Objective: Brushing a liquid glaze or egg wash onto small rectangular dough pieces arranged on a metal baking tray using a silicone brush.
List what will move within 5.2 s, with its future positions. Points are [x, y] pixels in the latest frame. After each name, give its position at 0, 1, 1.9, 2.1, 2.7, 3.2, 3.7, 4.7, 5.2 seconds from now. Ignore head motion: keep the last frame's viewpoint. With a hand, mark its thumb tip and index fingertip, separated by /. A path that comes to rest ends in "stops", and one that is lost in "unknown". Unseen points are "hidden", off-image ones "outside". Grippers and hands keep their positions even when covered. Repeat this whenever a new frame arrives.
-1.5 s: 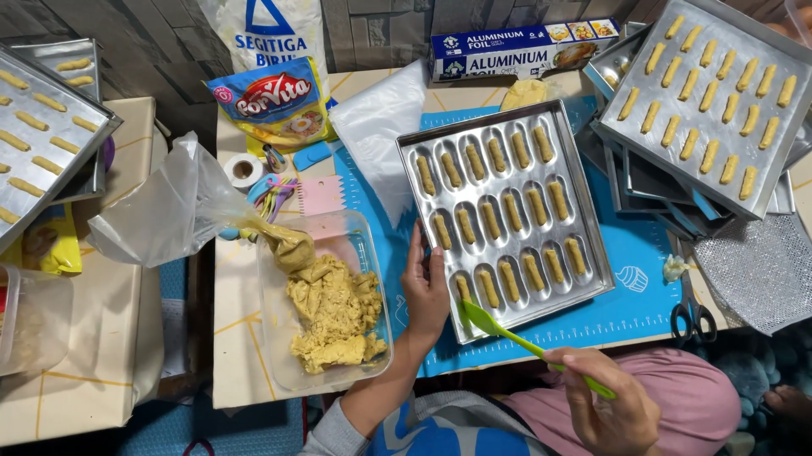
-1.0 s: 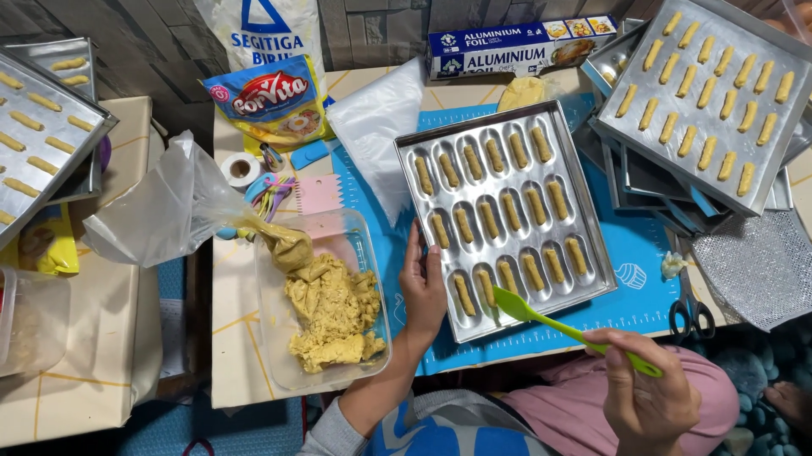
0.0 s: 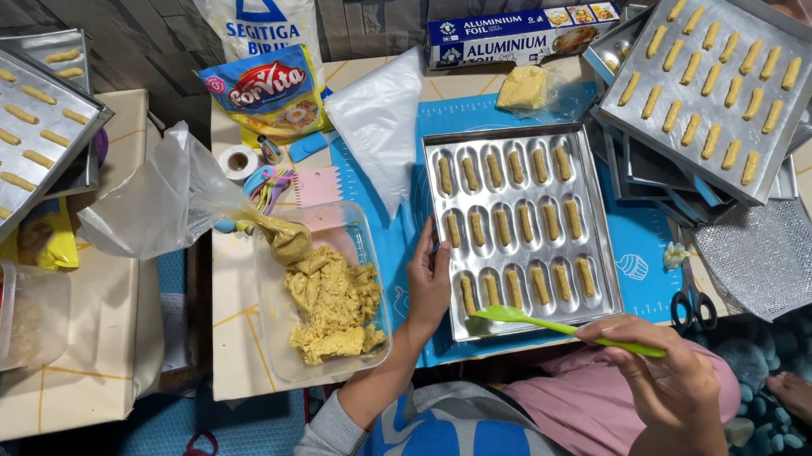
green silicone spatula: [556, 327] [554, 340] [544, 324] [544, 316] [558, 293] [568, 296] outside [801, 154] outside
metal tray with oval molds and dough sticks: [521, 228] [516, 226] [518, 232] [520, 234] [521, 239] [522, 240] [527, 239] [540, 250] [540, 250]
left hand: [449, 247]/[433, 215] [448, 247]/[431, 216] [452, 249]/[435, 217] [453, 249]/[437, 218] [454, 251]/[438, 220] [456, 250]/[440, 221] [457, 250]/[441, 221] [462, 255]/[446, 219] [464, 255]/[449, 223]
right hand: [608, 355]/[609, 330] [607, 351]/[619, 340] [578, 335]/[594, 323] [582, 328]/[597, 315] [596, 318]/[606, 296] [619, 320]/[627, 301] outside [789, 153]/[783, 164] [805, 155]/[796, 158]

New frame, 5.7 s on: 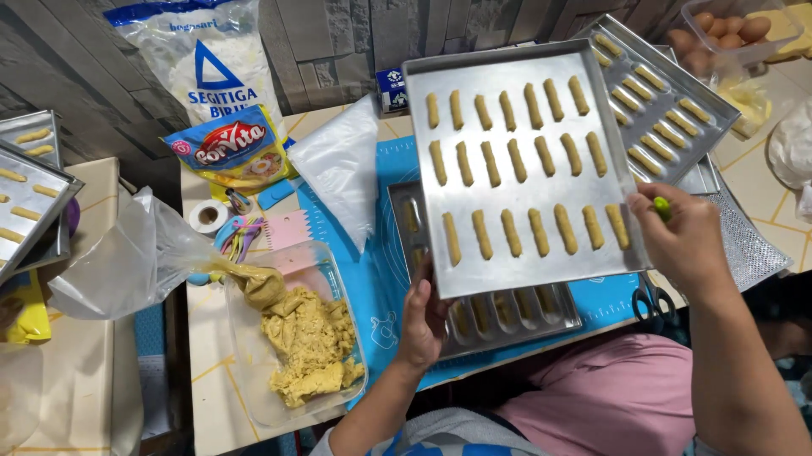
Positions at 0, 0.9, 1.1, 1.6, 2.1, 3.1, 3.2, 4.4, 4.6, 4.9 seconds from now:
green silicone spatula: [661, 206] [637, 217] [559, 217] [535, 209] [532, 209] [572, 211] [575, 210] [561, 206] [561, 205] [574, 201]
flat metal baking tray with dough sticks: [523, 167] [379, 173] [377, 177] [387, 178] [385, 179] [389, 179] stops
left hand: [427, 284]/[443, 249] [396, 288]/[382, 256] [395, 284]/[376, 254] [393, 280]/[374, 251] [390, 279]/[371, 250] [390, 286]/[382, 251] [390, 286]/[382, 250] [394, 284]/[379, 252] stops
right hand: [637, 198]/[636, 192] [711, 206]/[688, 203] [621, 210]/[598, 212] [572, 202]/[552, 207] [560, 208]/[545, 209] [614, 213]/[618, 209] [608, 215]/[615, 210] [588, 195]/[587, 196] [590, 194]/[585, 197] [606, 193]/[601, 187]

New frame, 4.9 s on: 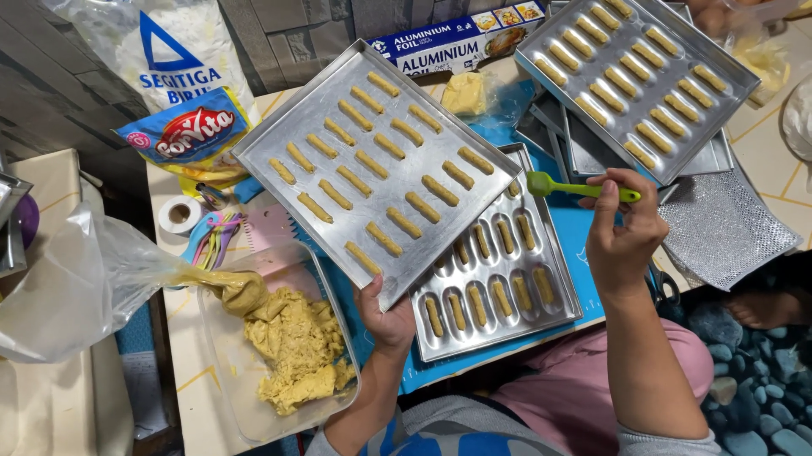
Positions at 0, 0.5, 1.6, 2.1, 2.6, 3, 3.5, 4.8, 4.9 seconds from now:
green silicone spatula: [577, 189] [570, 192] [697, 227] [665, 230] [611, 222] [482, 221] [424, 224] [438, 220] [430, 217]
flat metal baking tray with dough sticks: [374, 170] [379, 170] [464, 237] stops
left hand: [383, 280]/[360, 246] [387, 282]/[362, 246] [467, 333]/[448, 295] [451, 321]/[449, 330] [440, 320]/[436, 339] [413, 308]/[387, 278] [426, 312]/[390, 272] stops
right hand: [613, 180]/[608, 172] [611, 182]/[604, 175] [801, 255]/[805, 242] [752, 247]/[761, 239] [679, 233]/[688, 227] [526, 231]/[527, 217] [450, 237]/[448, 224] [462, 235]/[461, 223] [453, 235]/[452, 222]

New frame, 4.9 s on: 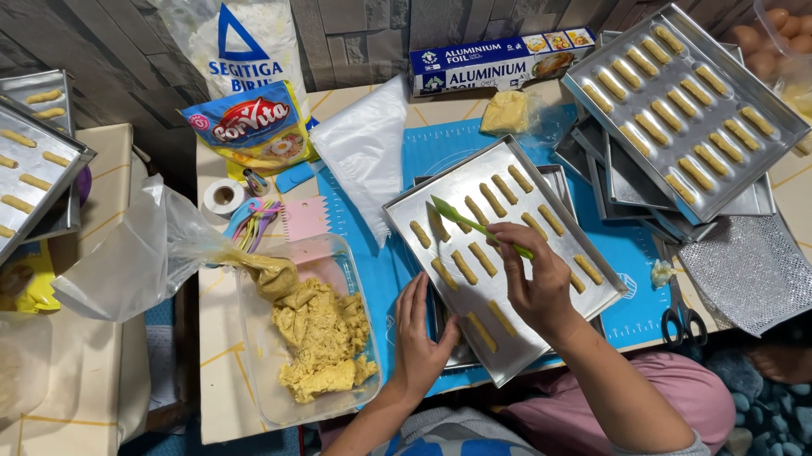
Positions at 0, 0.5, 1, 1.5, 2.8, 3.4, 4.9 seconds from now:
green silicone spatula: [478, 227] [473, 214] [474, 217] [519, 242] [524, 214] [495, 195] [552, 213]
right hand: [499, 247]/[502, 234] [505, 232]/[503, 215] [509, 226]/[506, 211] [553, 255]/[555, 236] [552, 221]/[556, 205] [516, 201]/[521, 184] [577, 212]/[590, 194]

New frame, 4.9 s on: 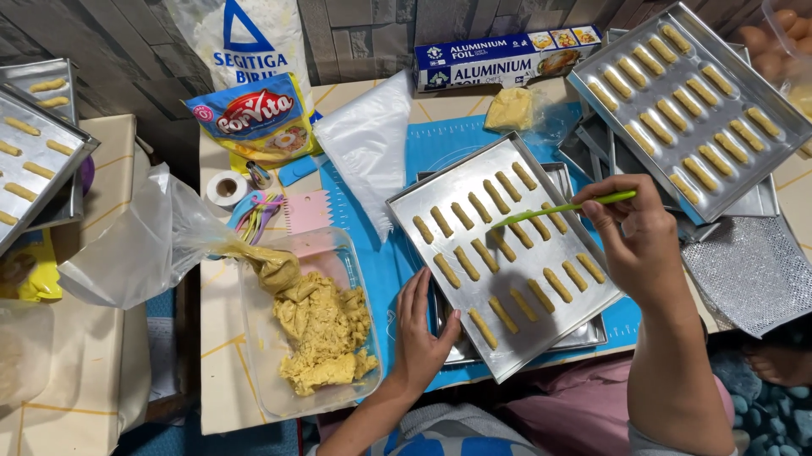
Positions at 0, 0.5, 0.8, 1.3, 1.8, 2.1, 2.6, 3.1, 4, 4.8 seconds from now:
green silicone spatula: [558, 209] [559, 187] [528, 170] [548, 179] [528, 204] [535, 209] [538, 189] [553, 155] [551, 150] [565, 171]
right hand: [584, 208]/[598, 191] [580, 186]/[593, 171] [548, 164]/[559, 151] [570, 165]/[585, 156] [546, 194]/[558, 181] [554, 201]/[567, 189] [556, 178]/[568, 167] [577, 148]/[591, 137] [572, 136]/[586, 124] [583, 148]/[595, 141]

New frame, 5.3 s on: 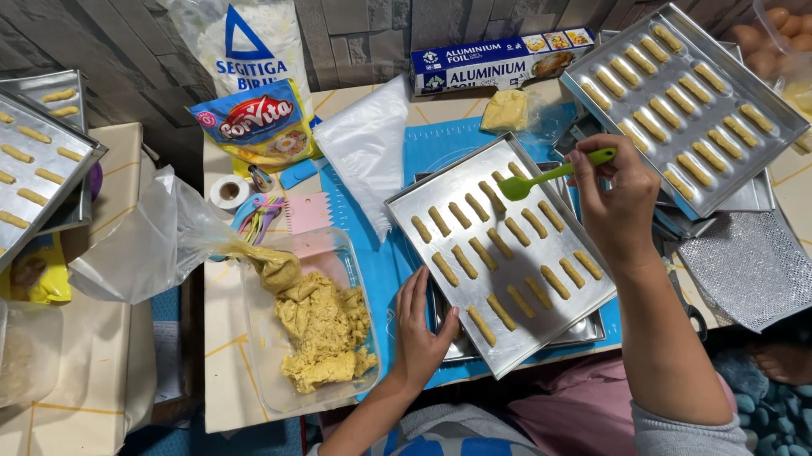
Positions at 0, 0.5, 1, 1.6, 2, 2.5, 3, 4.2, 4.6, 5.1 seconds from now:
green silicone spatula: [553, 174] [539, 174] [582, 178] [564, 146] [540, 146] [554, 148] [542, 156] [565, 133] [564, 132] [574, 140]
right hand: [569, 156]/[579, 147] [555, 155]/[563, 147] [612, 164]/[620, 148] [585, 136]/[592, 122] [558, 135]/[562, 122] [571, 124]/[578, 116] [558, 132]/[563, 122] [591, 113]/[599, 106] [588, 109]/[596, 100] [596, 125]/[602, 119]

